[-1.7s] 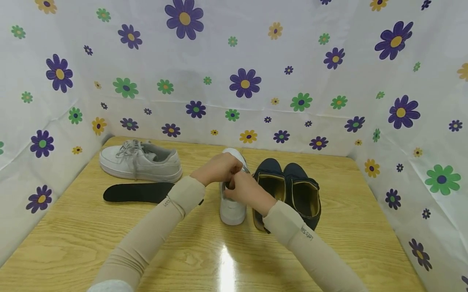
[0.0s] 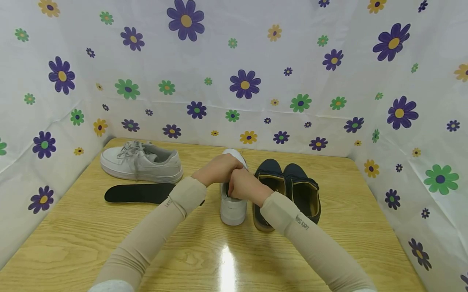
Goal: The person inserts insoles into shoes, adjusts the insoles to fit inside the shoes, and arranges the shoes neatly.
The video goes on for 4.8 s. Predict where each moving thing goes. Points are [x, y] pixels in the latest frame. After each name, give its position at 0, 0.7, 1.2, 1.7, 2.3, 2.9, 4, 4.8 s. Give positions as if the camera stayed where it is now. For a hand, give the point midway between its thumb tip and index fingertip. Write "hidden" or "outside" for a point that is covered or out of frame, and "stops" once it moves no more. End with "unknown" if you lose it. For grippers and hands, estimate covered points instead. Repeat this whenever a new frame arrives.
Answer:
left hand: [231, 175] [228, 172] [227, 172] [230, 176] [232, 177] [232, 177] [183, 155] [142, 158]
right hand: [225, 191] [225, 191] [227, 190] [228, 194] [229, 194] [229, 197] [232, 181] [236, 186]

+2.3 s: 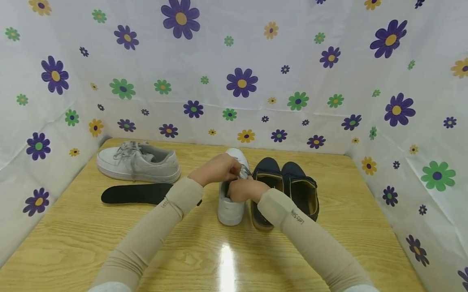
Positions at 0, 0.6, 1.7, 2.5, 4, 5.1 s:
white lace-up sneaker: [138, 164] [138, 164] [138, 164] [140, 161] [155, 162] [193, 173]
left hand: [229, 176] [229, 177] [180, 155] [139, 158] [140, 157] [176, 166]
right hand: [227, 194] [227, 196] [229, 181] [233, 185] [239, 183] [242, 182]

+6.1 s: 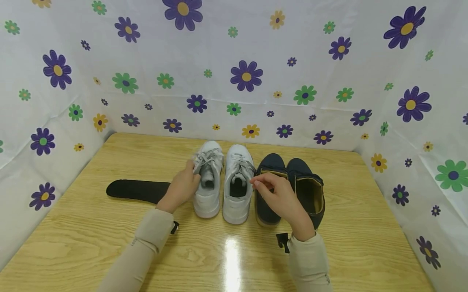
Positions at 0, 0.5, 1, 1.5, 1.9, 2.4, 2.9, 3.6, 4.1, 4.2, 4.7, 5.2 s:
black insole with white underside: [147, 191] [147, 191] [147, 191] [147, 191] [148, 192] [147, 191] [145, 191] [165, 162] [179, 157] [181, 154] [187, 140] [215, 144]
left hand: [192, 169] [194, 171] [194, 175] [173, 177] [164, 185] [165, 184] [163, 181] [166, 155] [171, 147] [168, 146] [165, 139] [186, 144]
right hand: [245, 181] [245, 181] [245, 181] [244, 182] [245, 182] [245, 182] [245, 182] [246, 181] [246, 181] [246, 181] [250, 174] [252, 160]

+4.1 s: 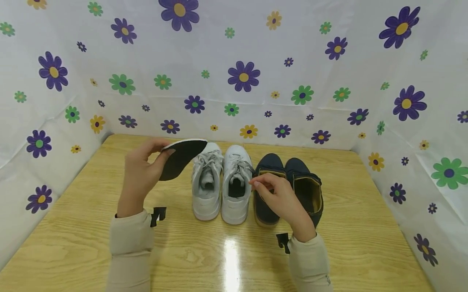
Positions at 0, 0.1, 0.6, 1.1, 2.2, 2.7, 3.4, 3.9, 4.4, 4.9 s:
black insole with white underside: [176, 158] [179, 155] [184, 141] [213, 144] [262, 160] [256, 176] [250, 180] [244, 184] [253, 176] [246, 198]
left hand: [169, 148] [165, 146] [162, 140] [184, 144] [206, 153] [228, 179] [223, 180] [222, 181] [196, 163] [200, 179]
right hand: [244, 181] [245, 181] [248, 175] [249, 160] [276, 162] [267, 170] [232, 182] [230, 183] [240, 172] [235, 186]

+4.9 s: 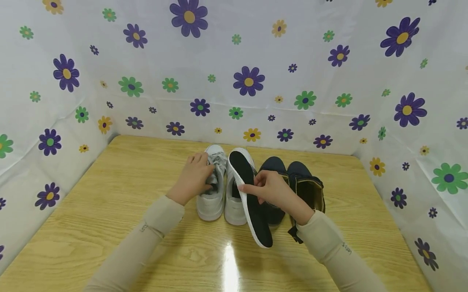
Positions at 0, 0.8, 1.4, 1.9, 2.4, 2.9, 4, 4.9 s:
black insole with white underside: [251, 197] [240, 209] [234, 205] [228, 199] [220, 193] [212, 189] [212, 186] [214, 195]
left hand: [204, 180] [203, 175] [203, 173] [205, 171] stops
right hand: [239, 186] [226, 198] [225, 194] [220, 189] [213, 183] [206, 183] [200, 176] [199, 185]

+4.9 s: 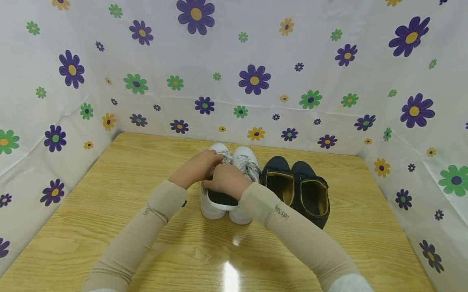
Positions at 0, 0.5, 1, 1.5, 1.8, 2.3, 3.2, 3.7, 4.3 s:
black insole with white underside: [219, 194] [216, 199] [214, 199] [213, 195] [212, 192] [212, 198] [210, 194] [208, 193] [207, 187]
right hand: [204, 184] [201, 192] [203, 189] [204, 185] [205, 183] [203, 188] [204, 188] [204, 183] [203, 195]

